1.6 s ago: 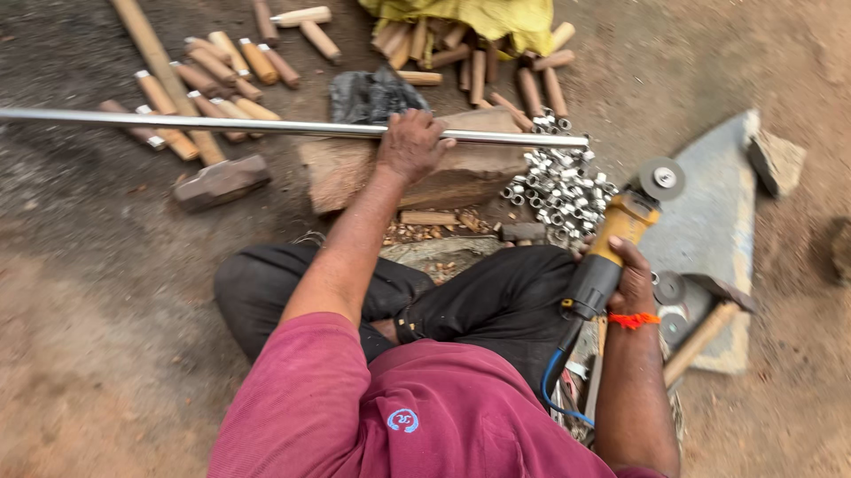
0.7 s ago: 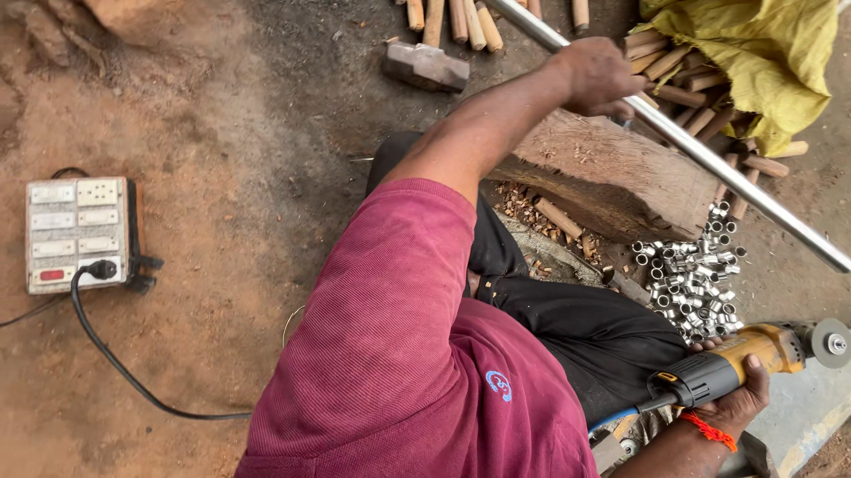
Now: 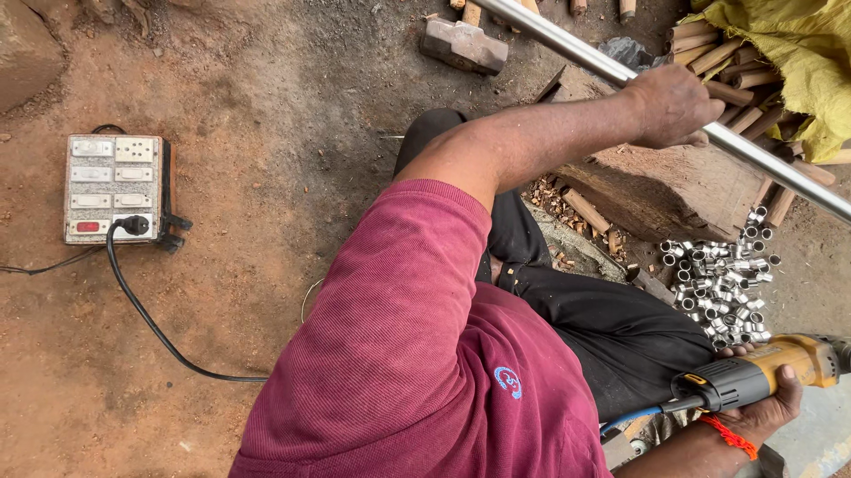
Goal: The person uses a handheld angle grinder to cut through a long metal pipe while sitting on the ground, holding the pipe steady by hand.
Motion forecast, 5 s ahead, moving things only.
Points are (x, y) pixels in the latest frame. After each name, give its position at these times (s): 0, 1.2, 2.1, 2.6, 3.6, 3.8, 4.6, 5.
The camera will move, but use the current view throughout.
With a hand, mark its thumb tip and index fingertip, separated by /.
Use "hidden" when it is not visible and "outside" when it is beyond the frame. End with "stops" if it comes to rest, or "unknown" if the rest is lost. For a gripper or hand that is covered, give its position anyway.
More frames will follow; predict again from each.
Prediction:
long shiny metal pipe: (578, 52) (509, 99) (527, 128) hidden hidden (588, 101) (598, 111) (599, 111)
yellow and black angle grinder: (763, 372) (752, 389) (758, 384) (751, 350) (779, 398) (799, 389) (776, 334) (776, 326)
left hand: (698, 145)/(679, 114) (598, 137)/(597, 108) (715, 178)/(720, 168) unknown
right hand: (789, 368)/(761, 345) (786, 391)/(759, 361) (765, 376)/(750, 361) (753, 350)/(744, 340) (766, 393)/(776, 385) (762, 374)/(807, 378) (737, 326)/(789, 336) (737, 323)/(787, 333)

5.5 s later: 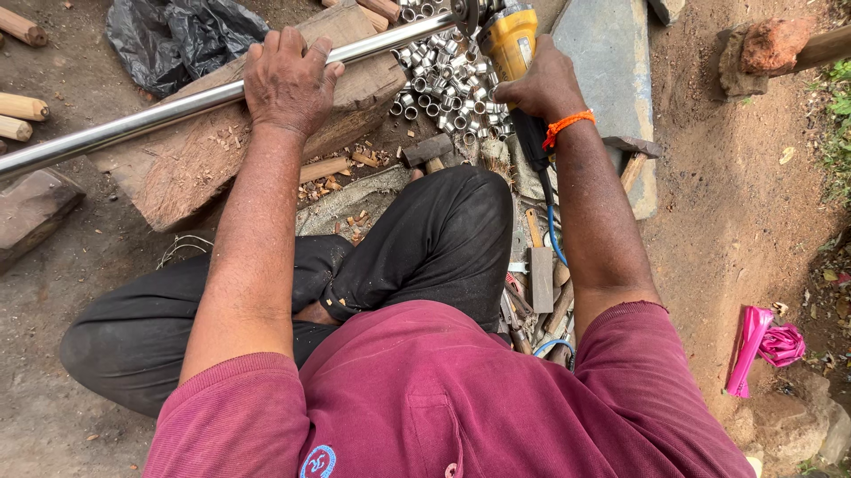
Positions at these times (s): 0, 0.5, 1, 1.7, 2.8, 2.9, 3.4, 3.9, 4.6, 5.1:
long shiny metal pipe: (179, 109) (175, 108) (174, 107) (172, 110) (172, 111) (175, 111) (169, 103) (184, 95) (192, 87) (184, 91)
yellow and black angle grinder: (516, 64) (520, 66) (516, 67) (517, 67) (515, 69) (516, 70) (531, 88) (527, 81) (523, 80) (523, 71)
left hand: (341, 69)/(323, 47) (339, 65)/(324, 45) (341, 63)/(323, 51) (344, 66)/(326, 52) (345, 67)/(327, 51) (345, 66)/(328, 52) (337, 50)/(317, 48) (352, 65)/(324, 56) (357, 56)/(336, 44) (361, 54)/(337, 40)
right hand: (498, 97)/(532, 58) (503, 99)/(536, 61) (499, 100)/(532, 59) (501, 101)/(535, 60) (499, 105)/(535, 60) (500, 107)/(536, 62) (509, 123)/(540, 86) (505, 116)/(537, 80) (505, 115)/(535, 79) (503, 109)/(535, 72)

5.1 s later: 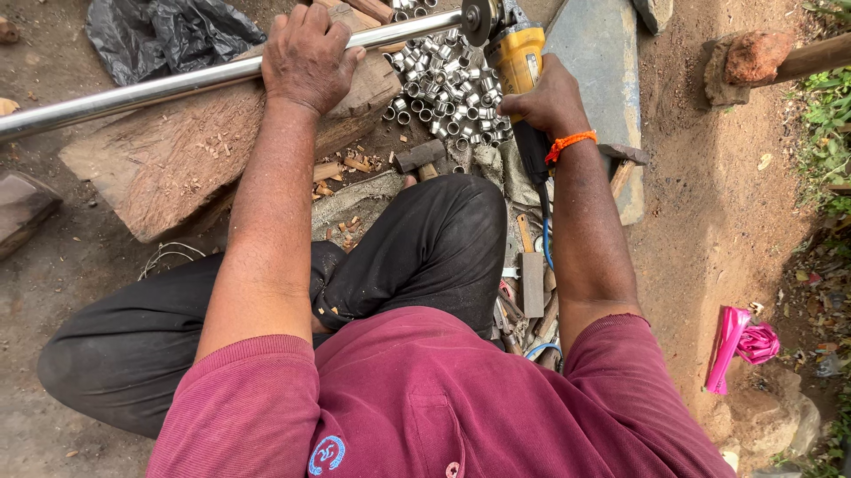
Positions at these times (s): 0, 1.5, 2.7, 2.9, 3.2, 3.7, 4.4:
long shiny metal pipe: (179, 85) (171, 81) (165, 92) stops
left hand: (362, 53)/(339, 38) (362, 51)/(341, 33) (360, 57)/(344, 42) (360, 57)/(344, 42) (361, 58)/(346, 42) (361, 58)/(346, 42) (369, 56)/(358, 45)

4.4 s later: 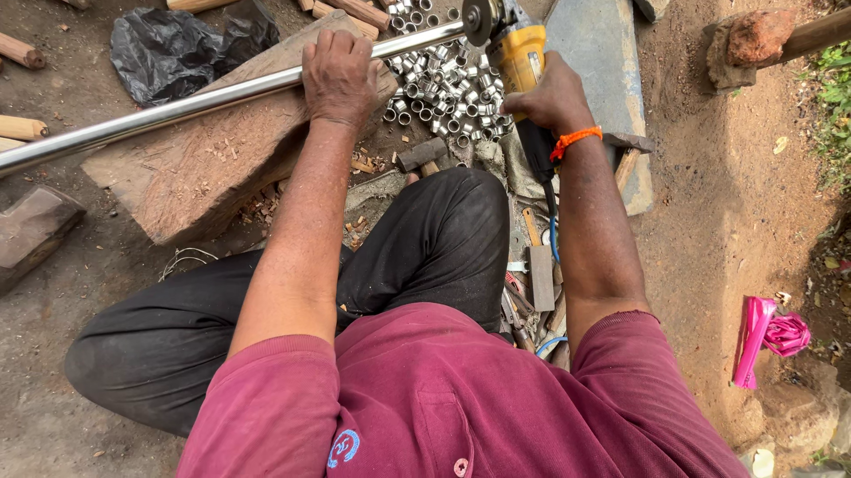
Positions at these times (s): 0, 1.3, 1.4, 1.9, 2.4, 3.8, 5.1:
long shiny metal pipe: (186, 106) (194, 106) (194, 106) (194, 108) (195, 106) (215, 96) (221, 95)
left hand: (374, 65)/(362, 54) (383, 65)/(368, 50) (383, 65)/(368, 50) (383, 63)/(368, 52) (384, 63)/(368, 50) (400, 50)/(379, 50) (396, 43)/(376, 59)

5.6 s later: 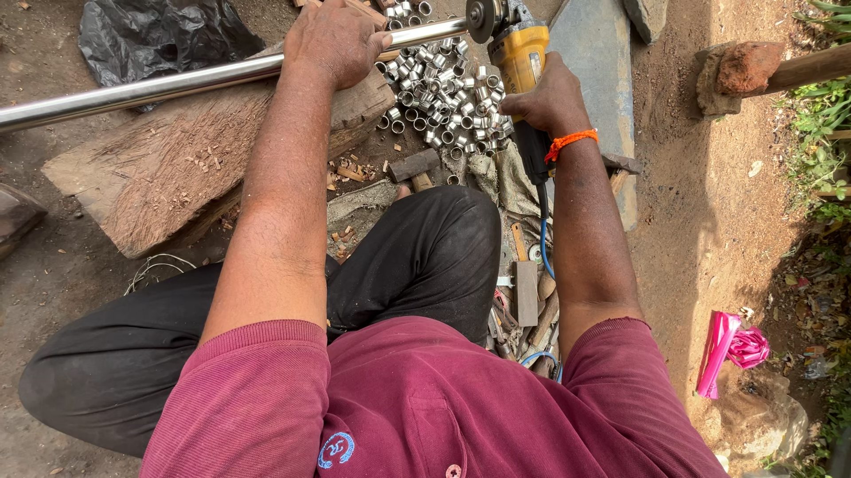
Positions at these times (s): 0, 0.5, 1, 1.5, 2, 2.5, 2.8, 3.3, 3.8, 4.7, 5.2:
long shiny metal pipe: (186, 84) (185, 82) (187, 88) (188, 92) (193, 87) (195, 84) (193, 77) (194, 72) (188, 80) (170, 70) outside
yellow and black angle grinder: (524, 73) (524, 72) (529, 70) (525, 73) (524, 72) (527, 71) (523, 70) (527, 63) (526, 74) (527, 105) (526, 161)
left hand: (389, 41)/(360, 53) (390, 41)/(360, 52) (391, 52)/(373, 34) (387, 61)/(369, 33) (389, 59)/(367, 33) (390, 57)/(369, 30) (393, 59)/(371, 29) (397, 58)/(375, 25) (396, 53)/(374, 23) (392, 47)/(369, 18) (188, 46)/(131, 2)
right hand: (502, 108)/(538, 73) (503, 108)/(539, 73) (506, 107)/(541, 73) (506, 112)/(539, 77) (505, 111)/(541, 73) (508, 109)/(544, 71) (507, 108)/(542, 73) (503, 99)/(541, 70) (506, 108)/(542, 74) (505, 130)/(524, 103) (522, 172)/(505, 161)

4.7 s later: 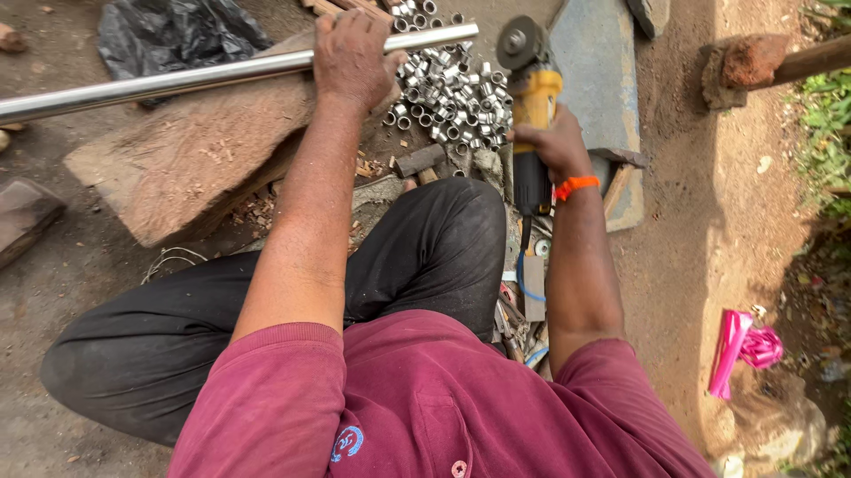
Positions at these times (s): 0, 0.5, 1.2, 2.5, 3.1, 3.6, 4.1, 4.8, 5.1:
long shiny metal pipe: (199, 78) outside hidden outside outside (94, 34) (31, 210) (12, 255) (24, 239)
yellow and black angle grinder: (533, 113) (532, 166) (551, 146) (533, 120) (535, 111) (531, 133) (539, 131) (547, 129) (539, 134)
left hand: (404, 59)/(383, 32) (217, 55)/(168, 17) outside outside outside (59, 38)/(27, 35) (138, 152)/(110, 138) (143, 200)/(109, 180) (159, 186)/(131, 155)
right hand: (512, 136)/(530, 111) (528, 176)/(511, 166) (541, 149)/(528, 144) (520, 123)/(513, 126) (525, 116)/(512, 119) (526, 125)/(510, 126) (532, 122)/(514, 129) (542, 120)/(525, 131) (534, 125)/(516, 135)

